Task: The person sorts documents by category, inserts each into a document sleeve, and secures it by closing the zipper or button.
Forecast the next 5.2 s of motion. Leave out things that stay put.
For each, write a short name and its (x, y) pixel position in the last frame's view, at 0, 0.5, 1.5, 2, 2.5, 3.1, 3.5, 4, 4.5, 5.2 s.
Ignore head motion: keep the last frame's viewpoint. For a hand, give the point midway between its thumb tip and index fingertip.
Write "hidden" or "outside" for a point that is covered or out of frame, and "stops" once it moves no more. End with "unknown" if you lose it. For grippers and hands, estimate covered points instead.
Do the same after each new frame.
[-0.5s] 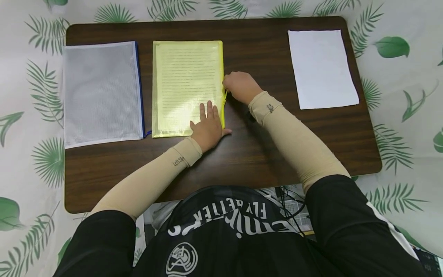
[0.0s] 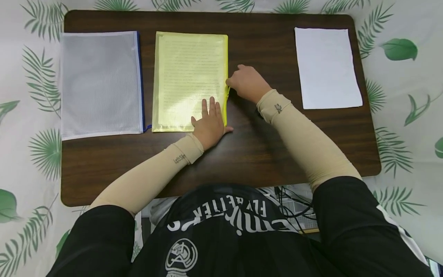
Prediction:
right hand: (235, 85) (235, 87) (229, 80) (227, 75) (231, 72) (233, 66) (233, 64) (233, 60) (233, 59) (235, 56)

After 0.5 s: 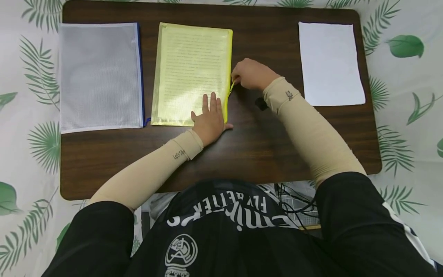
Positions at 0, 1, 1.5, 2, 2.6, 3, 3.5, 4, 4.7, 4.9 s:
right hand: (237, 83) (232, 75) (230, 70) (234, 68) (235, 61) (235, 59) (236, 55) (236, 54) (237, 51) (238, 51)

